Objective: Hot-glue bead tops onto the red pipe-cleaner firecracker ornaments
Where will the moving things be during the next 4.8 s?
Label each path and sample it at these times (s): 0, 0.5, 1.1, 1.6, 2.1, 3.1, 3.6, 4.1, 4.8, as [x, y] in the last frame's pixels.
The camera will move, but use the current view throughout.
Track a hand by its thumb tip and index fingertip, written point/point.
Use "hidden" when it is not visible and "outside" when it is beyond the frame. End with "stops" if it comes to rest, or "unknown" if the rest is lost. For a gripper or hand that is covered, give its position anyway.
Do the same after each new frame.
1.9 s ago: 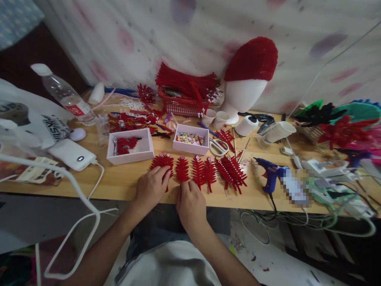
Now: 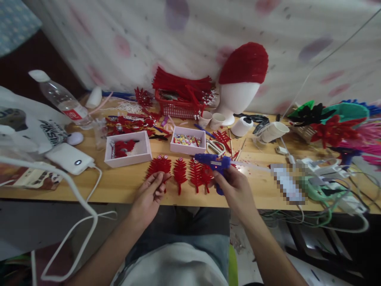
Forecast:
blue hot glue gun: [219, 165] [203, 162] [202, 161] [200, 162] [200, 162] [200, 164] [202, 162] [202, 165] [288, 168]
left hand: [165, 176]/[163, 175] [179, 177]/[180, 177] stops
right hand: [214, 171]/[212, 171] [200, 168]/[199, 169] [199, 168]/[199, 169] [198, 169]/[199, 170] [198, 169]/[198, 169] [198, 170]/[199, 171] [199, 167]/[200, 169] [199, 170]/[199, 170] [275, 170]/[279, 170]

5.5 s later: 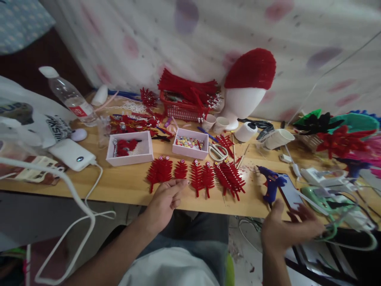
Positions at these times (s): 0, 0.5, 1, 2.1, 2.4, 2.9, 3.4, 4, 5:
left hand: [191, 182]/[186, 186] [186, 182]/[184, 189] [183, 184]/[182, 171] [183, 184]/[180, 172] [182, 184]/[180, 171] [181, 184]/[181, 171] [182, 183]/[181, 171] [182, 183]/[181, 171] [178, 189]/[175, 177]
right hand: [273, 197]/[296, 198] [187, 188]/[180, 187] [189, 163]/[183, 164] [190, 167]/[183, 161] [189, 170]/[182, 163] stops

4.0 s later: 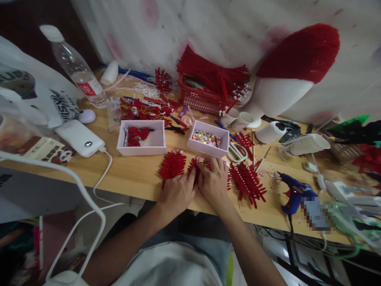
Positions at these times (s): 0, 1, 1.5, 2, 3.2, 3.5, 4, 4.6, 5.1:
red pipe-cleaner firecracker ornament: [179, 164] [179, 164] [179, 164] [179, 164] [179, 165] [181, 167] [186, 168] [185, 165] [185, 165]
red pipe-cleaner firecracker ornament: [193, 167] [193, 167] [193, 167] [195, 170] [200, 172] stops
left hand: [195, 183]/[194, 168] [192, 189]/[190, 176] [191, 193]/[194, 187] [181, 185]/[183, 180] [165, 178]/[156, 182] [167, 175]/[160, 181] [168, 178]/[164, 187] [169, 186]/[175, 179] [171, 187]/[177, 181]
right hand: [202, 169]/[196, 162] [203, 170]/[197, 162] [212, 185]/[212, 187] [196, 189]/[197, 196] [179, 188]/[183, 195] [183, 186]/[184, 192] [188, 192]/[189, 201] [302, 218]/[315, 219] [286, 187]/[288, 193]

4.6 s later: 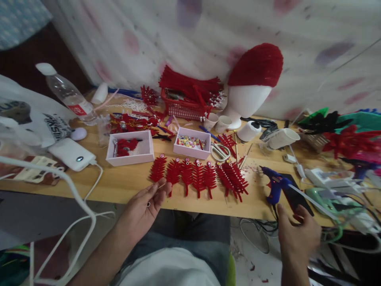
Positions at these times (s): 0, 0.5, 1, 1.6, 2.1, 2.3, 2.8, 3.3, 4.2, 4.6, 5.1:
blue hot glue gun: [276, 182] [281, 182] [300, 184] [197, 163] [192, 163] [191, 163] [192, 163] [192, 164] [193, 165] [215, 168] [249, 176]
left hand: [157, 189]/[161, 182] [158, 189]/[163, 183] [161, 182]/[159, 182] [170, 183]/[178, 178] [171, 185]/[178, 177] [170, 184]/[178, 177] [170, 183]/[177, 177] [170, 183]/[176, 176] [170, 182]/[176, 176] [172, 182]/[176, 178] [175, 180]/[180, 177]
right hand: [283, 205]/[297, 205] [267, 179]/[272, 185] [286, 181]/[282, 181] [193, 168]/[198, 175] [190, 167]/[194, 174] [190, 167]/[193, 173] [190, 168]/[192, 172] [190, 168]/[193, 173] [189, 169]/[192, 173] [215, 168]/[215, 176] unknown

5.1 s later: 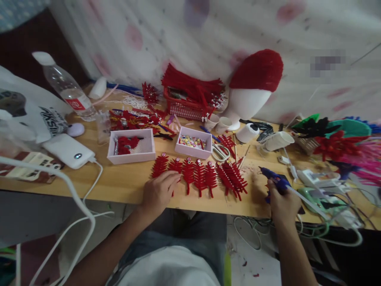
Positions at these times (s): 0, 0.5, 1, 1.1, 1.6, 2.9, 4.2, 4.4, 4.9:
blue hot glue gun: [249, 175] [272, 181] stops
left hand: [177, 179]/[181, 177] [185, 177]/[184, 179] [190, 187]/[184, 196] [188, 186]/[182, 194] [176, 179]/[177, 170] stops

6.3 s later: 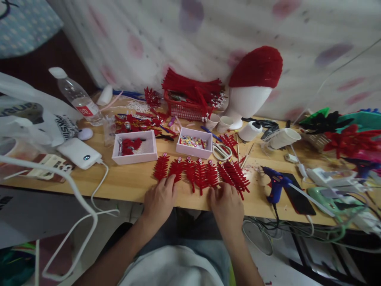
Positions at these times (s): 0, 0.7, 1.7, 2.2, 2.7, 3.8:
red pipe-cleaner firecracker ornament: [201, 173] [201, 173] [199, 170] [198, 169] [193, 169] [196, 172]
red pipe-cleaner firecracker ornament: [212, 173] [214, 172] [203, 171] [202, 171] [195, 170] [199, 174]
left hand: [173, 185]/[174, 177] [174, 185]/[174, 175] [175, 186]/[175, 177] [176, 186]/[176, 177] [177, 185]/[177, 176] [180, 186]/[182, 177]
right hand: [213, 187]/[217, 186] [219, 186]/[217, 186] [205, 187]/[204, 188] [205, 185]/[203, 184] [196, 186]/[195, 186] [200, 190]/[199, 188]

